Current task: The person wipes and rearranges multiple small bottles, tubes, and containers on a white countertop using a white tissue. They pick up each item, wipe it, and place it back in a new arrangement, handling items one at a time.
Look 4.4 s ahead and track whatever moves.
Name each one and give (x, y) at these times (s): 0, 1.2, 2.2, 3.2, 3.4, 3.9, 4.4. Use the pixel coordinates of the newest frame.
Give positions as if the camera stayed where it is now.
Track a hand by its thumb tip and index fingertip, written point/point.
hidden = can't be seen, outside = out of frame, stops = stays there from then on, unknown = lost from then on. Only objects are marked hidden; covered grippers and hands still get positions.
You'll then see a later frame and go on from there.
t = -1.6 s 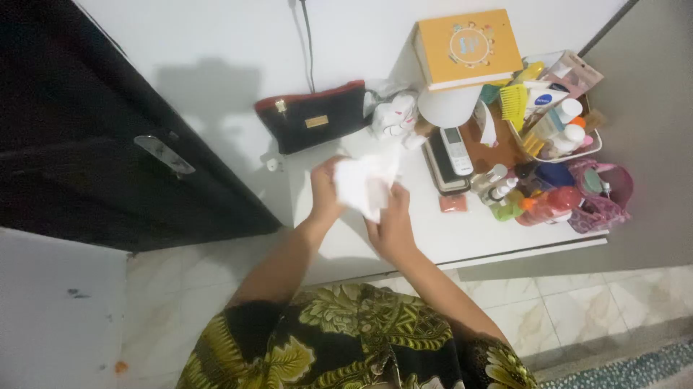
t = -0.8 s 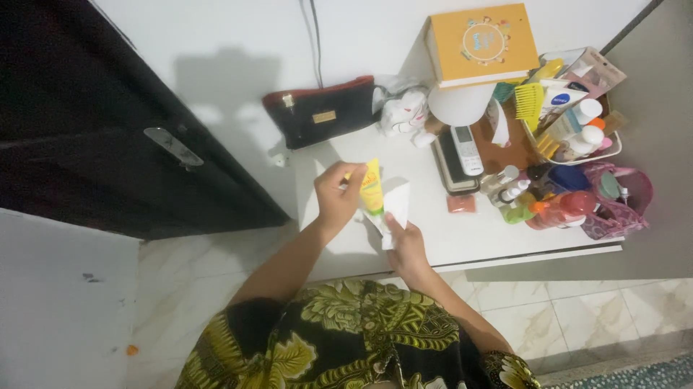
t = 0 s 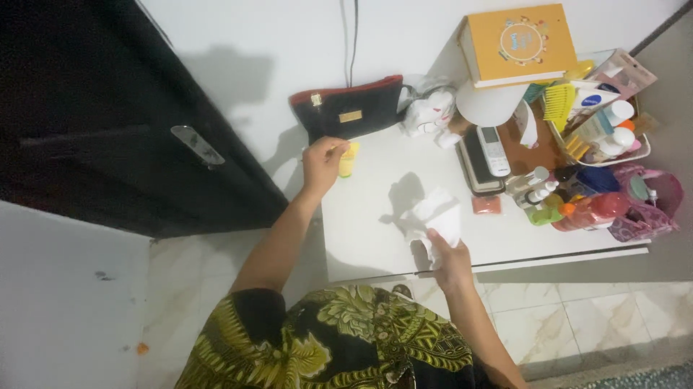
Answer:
white tissue: (433, 219) (558, 248) (464, 196) (349, 207) (346, 228) (359, 231) (417, 209)
clear bottle with silver cap: (528, 182) (552, 177) hidden (318, 207) (332, 217) (346, 215) (356, 191)
left hand: (347, 145)/(347, 145) (525, 197)/(539, 159) (480, 202)/(467, 173) (332, 213)/(319, 186) (341, 233)/(330, 192) (355, 224)/(346, 196) (367, 201)/(358, 177)
right hand: (430, 232)/(436, 229) (560, 257)/(559, 262) (496, 212)/(483, 198) (346, 234)/(349, 231) (335, 236)/(336, 218) (353, 227)/(354, 230) (415, 220)/(419, 221)

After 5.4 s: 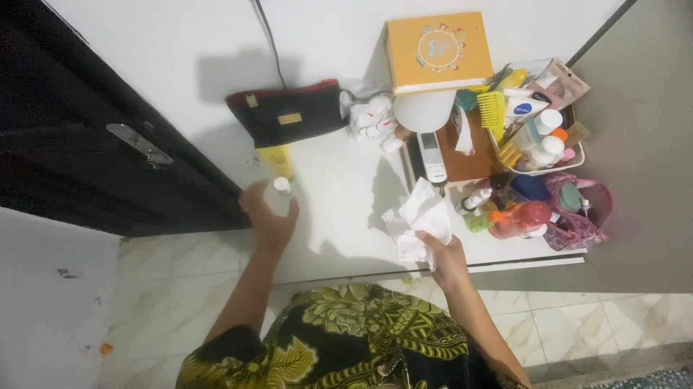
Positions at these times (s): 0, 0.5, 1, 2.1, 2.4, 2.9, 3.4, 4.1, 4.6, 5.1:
white tissue: (420, 221) (457, 223) (621, 258) (516, 230) (461, 257) (365, 237) (326, 229) (314, 242) (424, 236) (536, 212)
clear bottle with silver cap: (279, 196) (290, 183) stops
large pink bottle: (521, 219) (521, 219) (521, 219) hidden hidden (339, 214) (284, 237) (280, 223) (287, 214) (290, 216)
left hand: (293, 199)/(267, 182) (385, 227)/(392, 213) (462, 206)/(475, 185) (509, 242)/(516, 233) (458, 239)/(472, 214) (363, 243)/(353, 205) (298, 262)/(294, 223) (296, 236)/(278, 205) (303, 229)/(283, 199) (302, 240)/(309, 241)
right hand: (414, 231)/(420, 228) (454, 238)/(462, 229) (606, 267)/(625, 261) (536, 251)/(536, 230) (486, 272)/(482, 262) (381, 260)/(369, 236) (330, 250)/(328, 243) (326, 254)/(320, 245) (449, 247)/(453, 237) (536, 227)/(549, 228)

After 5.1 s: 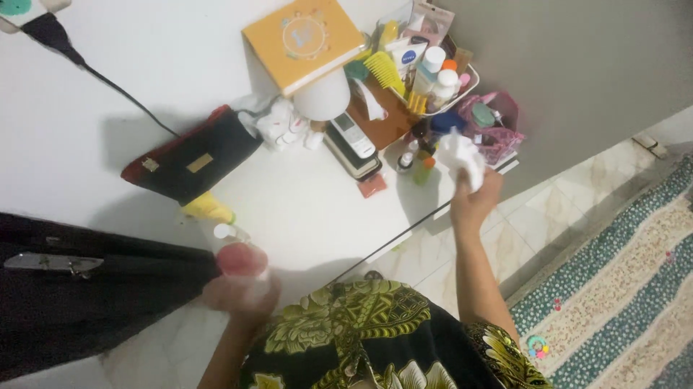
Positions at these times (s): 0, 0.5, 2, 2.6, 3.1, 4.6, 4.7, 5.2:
white tissue: (460, 159) (423, 156) (428, 176) (372, 177) (343, 212) (404, 230) (412, 227) (457, 186)
large pink bottle: (243, 263) (239, 244) stops
green bottle with orange cap: (423, 171) hidden (408, 182) (369, 205) (332, 226) (243, 260) stops
left hand: (268, 278)/(274, 276) (371, 217)/(370, 201) (413, 186)/(398, 180) (372, 204)/(375, 193) (343, 235)/(346, 220) (253, 262)/(236, 254) (253, 259)/(227, 256) (402, 185)/(391, 162)
right hand: (466, 173)/(477, 169) (415, 175)/(432, 163) (438, 193)/(431, 186) (382, 212)/(377, 177) (357, 242)/(348, 215) (418, 244)/(417, 235) (427, 240)/(426, 232) (474, 194)/(467, 191)

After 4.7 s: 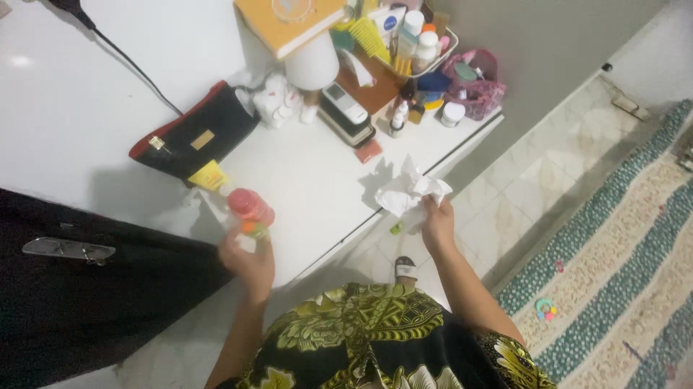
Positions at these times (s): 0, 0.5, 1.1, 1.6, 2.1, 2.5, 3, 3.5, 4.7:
white tissue: (412, 190) (450, 147) (441, 127) (381, 136) (377, 179) (365, 206) (384, 177) (390, 153) (455, 92)
small dark bottle with white cap: (396, 124) (396, 124) (397, 134) (379, 151) (358, 171) (338, 195) (297, 234) (285, 234) (282, 231)
small white and orange bottle: (402, 110) (402, 110) (402, 110) (402, 110) (402, 110) (402, 110) (402, 110) (402, 110) (405, 129)
left hand: (261, 232)/(237, 229) (398, 146)/(385, 124) (409, 139)/(398, 124) (388, 161)/(365, 137) (373, 184)/(357, 166) (348, 206)/(339, 189) (310, 248)/(298, 227) (297, 241)/(283, 223) (415, 136)/(406, 123)
right hand: (427, 201)/(425, 194) (467, 152)/(460, 151) (465, 132)/(455, 133) (414, 151)/(389, 138) (377, 178)/(368, 175) (368, 202)/(364, 199) (397, 179)/(395, 173) (405, 156)/(404, 151) (474, 114)/(468, 97)

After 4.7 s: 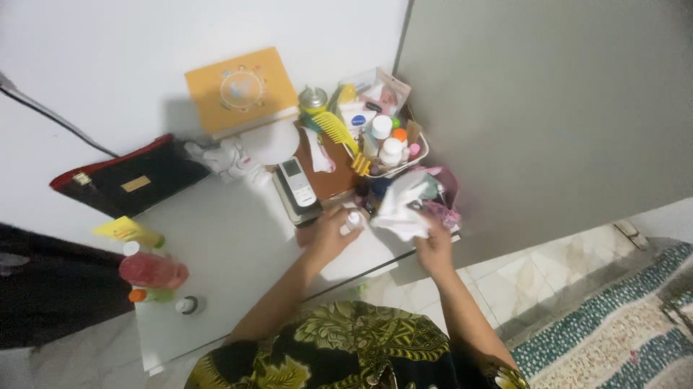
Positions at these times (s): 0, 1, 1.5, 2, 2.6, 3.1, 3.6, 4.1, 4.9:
white tissue: (403, 205) (282, 244) (239, 273) (285, 266) (324, 247) (346, 244) (357, 231) (459, 199) (345, 222)
small white and orange bottle: (352, 221) (273, 274) (264, 279) (254, 284) (228, 244) (204, 228) (190, 228) stops
slim black tube with gold base: (364, 211) (364, 211) (364, 211) (364, 211) (364, 211) (364, 211) (364, 211) (364, 211) (324, 239)
left hand: (363, 229)/(358, 213) (273, 275)/(269, 240) (257, 278)/(262, 251) (267, 292)/(265, 274) (240, 245)/(230, 234) (214, 229)/(201, 222) (233, 232)/(195, 233) (370, 223)/(358, 200) (368, 248)/(350, 236)
right hand: (416, 233)/(413, 215) (313, 255)/(294, 246) (270, 289)/(250, 278) (288, 273)/(279, 276) (333, 256)/(333, 252) (357, 248)/(355, 246) (369, 238)/(365, 236) (470, 218)/(469, 223) (361, 240)/(353, 232)

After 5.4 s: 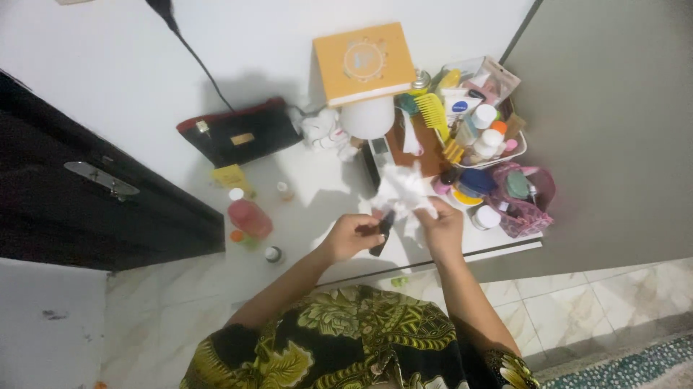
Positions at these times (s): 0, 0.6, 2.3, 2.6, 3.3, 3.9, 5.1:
white tissue: (403, 191) (356, 202) (439, 214) (527, 192) (507, 187) (409, 194) (325, 271)
slim black tube with gold base: (381, 233) (354, 236) hidden hidden (285, 200) stops
small pink bottle with dark cap: (444, 182) (444, 182) (444, 182) (444, 182) (444, 173) hidden (329, 250)
left hand: (384, 244)/(383, 235) (348, 228)/(351, 212) (255, 204)/(272, 190) (307, 199)/(291, 178) (449, 179)/(447, 166) (409, 206)/(410, 198) (322, 235)/(326, 224)
right hand: (414, 211)/(413, 205) (362, 232)/(353, 215) (437, 218)/(445, 217) (519, 207)/(527, 208) (511, 206)/(520, 206) (427, 204)/(417, 191) (344, 243)/(339, 266)

